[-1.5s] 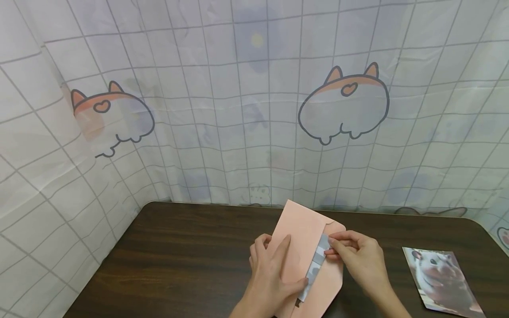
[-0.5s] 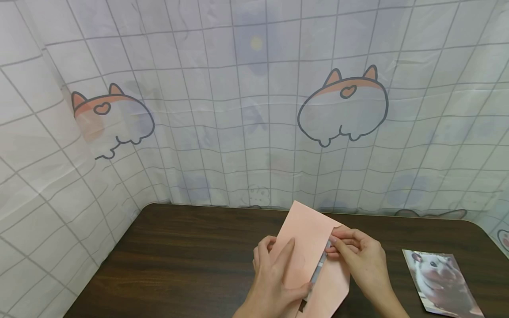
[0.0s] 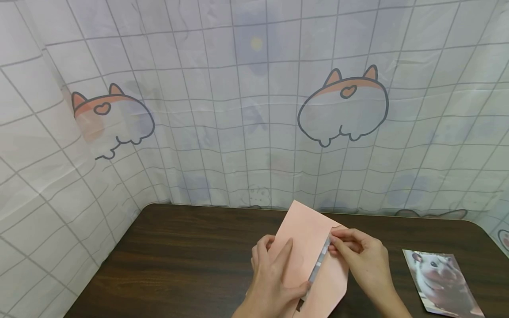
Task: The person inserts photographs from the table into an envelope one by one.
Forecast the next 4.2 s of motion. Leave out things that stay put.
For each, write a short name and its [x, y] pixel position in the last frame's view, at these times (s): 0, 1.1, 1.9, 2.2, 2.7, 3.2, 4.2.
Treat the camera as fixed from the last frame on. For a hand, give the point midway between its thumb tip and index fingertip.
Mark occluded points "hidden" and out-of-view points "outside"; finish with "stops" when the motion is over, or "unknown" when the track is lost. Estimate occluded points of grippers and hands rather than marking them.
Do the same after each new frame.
pale gray photograph: [317, 267] [311, 263] [309, 263] stops
left hand: [299, 256] [294, 254] [291, 254] stops
right hand: [327, 232] [341, 222] [364, 218] [374, 219] [390, 220] [405, 222] [437, 232]

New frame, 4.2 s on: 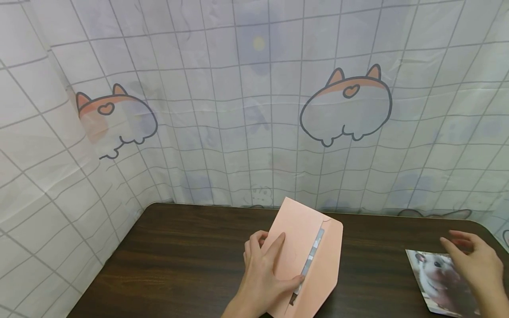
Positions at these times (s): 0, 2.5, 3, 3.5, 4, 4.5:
pink envelope: [301, 255] [299, 256] [297, 255] [296, 255] [294, 255] [290, 254]
pale gray photograph: [309, 260] [309, 260] [306, 259] [305, 259] [303, 259] [299, 258]
hamster photograph: [442, 283] [427, 280] [413, 274] [402, 269] [394, 266] [382, 265]
right hand: [441, 232] [440, 245] [430, 240] [419, 236] [408, 231] [399, 230]

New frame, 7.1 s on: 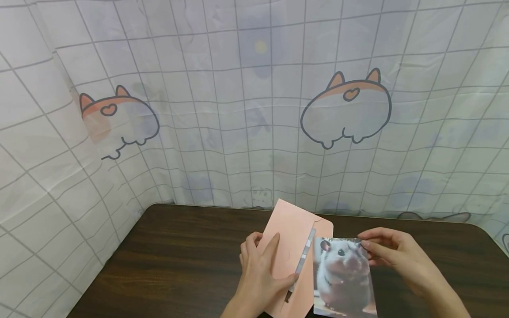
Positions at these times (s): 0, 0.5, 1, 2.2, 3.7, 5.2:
pale gray photograph: [302, 260] [303, 258] [312, 237] [309, 234] [312, 231] hidden
hamster photograph: [344, 277] [336, 280] [324, 282] [316, 279] [313, 275] [312, 273]
right hand: [355, 239] [348, 241] [340, 245] [332, 243] [331, 241] [323, 239]

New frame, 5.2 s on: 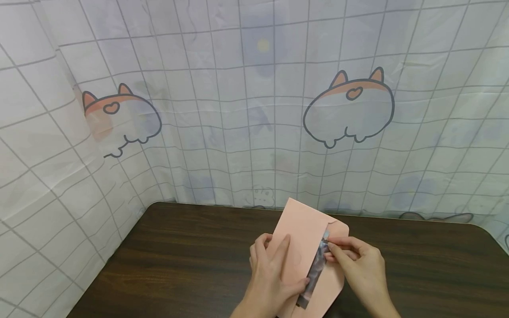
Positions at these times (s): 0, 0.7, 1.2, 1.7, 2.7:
pink envelope: [304, 257] [309, 258] [308, 257] [307, 258] [305, 268]

